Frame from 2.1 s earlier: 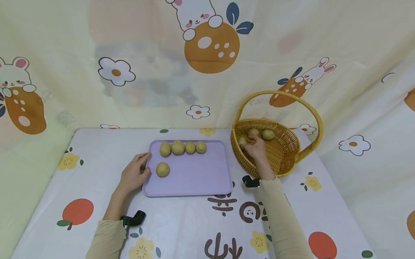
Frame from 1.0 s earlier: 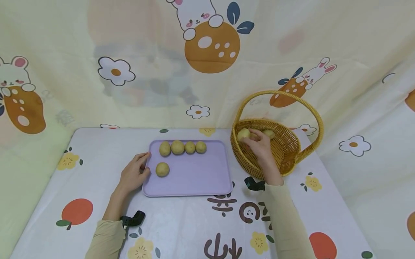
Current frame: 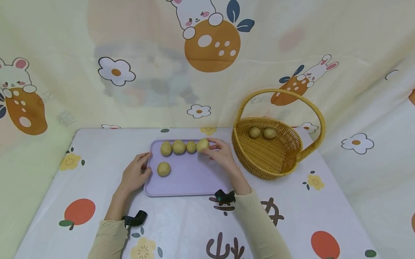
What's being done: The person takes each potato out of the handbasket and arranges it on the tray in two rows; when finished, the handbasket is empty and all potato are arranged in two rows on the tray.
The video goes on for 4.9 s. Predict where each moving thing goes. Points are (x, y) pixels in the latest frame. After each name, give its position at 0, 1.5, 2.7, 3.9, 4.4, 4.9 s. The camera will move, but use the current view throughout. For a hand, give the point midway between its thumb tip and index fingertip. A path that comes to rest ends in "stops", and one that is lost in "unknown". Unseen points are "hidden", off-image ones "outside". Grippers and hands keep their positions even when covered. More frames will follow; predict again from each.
small yellow potato: (203, 146) (177, 166) stops
right hand: (211, 144) (187, 162) (251, 125) (261, 128) stops

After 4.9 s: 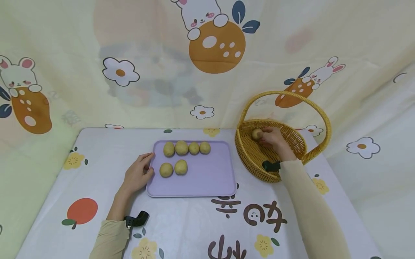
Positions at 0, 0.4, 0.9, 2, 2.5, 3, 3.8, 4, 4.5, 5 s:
small yellow potato: (257, 134) (257, 133) (258, 133) (255, 139) (253, 141) (249, 143) (245, 142) (244, 141) (237, 141) (227, 143)
right hand: (264, 131) (264, 130) (265, 131) (263, 136) (262, 138) (259, 140) (254, 140) (253, 140) (246, 140) (236, 142)

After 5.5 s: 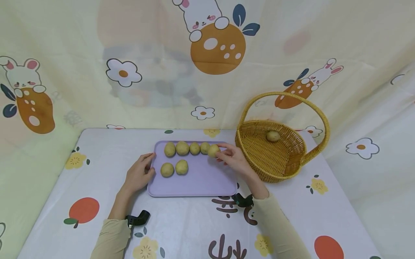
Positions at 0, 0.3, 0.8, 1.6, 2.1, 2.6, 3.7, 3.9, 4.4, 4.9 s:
small yellow potato: (213, 151) (206, 155) (195, 165) stops
small yellow potato: (273, 136) (273, 136) (273, 136) (273, 136) (273, 136) (273, 136) (273, 137) (272, 137) (269, 140) (263, 138)
right hand: (223, 149) (215, 153) (205, 161) (203, 163) (215, 155) (250, 131) (280, 132) (279, 135) (274, 138) (269, 135)

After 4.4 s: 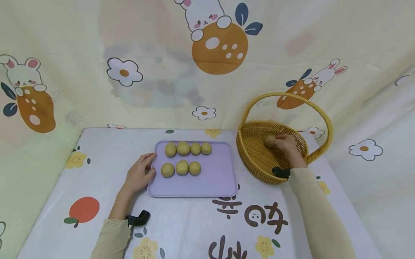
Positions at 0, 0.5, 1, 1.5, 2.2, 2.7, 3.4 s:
small yellow potato: (270, 141) (265, 138) (253, 137) (236, 140) (215, 156) (211, 164) (209, 166)
right hand: (276, 139) (270, 136) (259, 136) (242, 138) (222, 154) (219, 161) (217, 162)

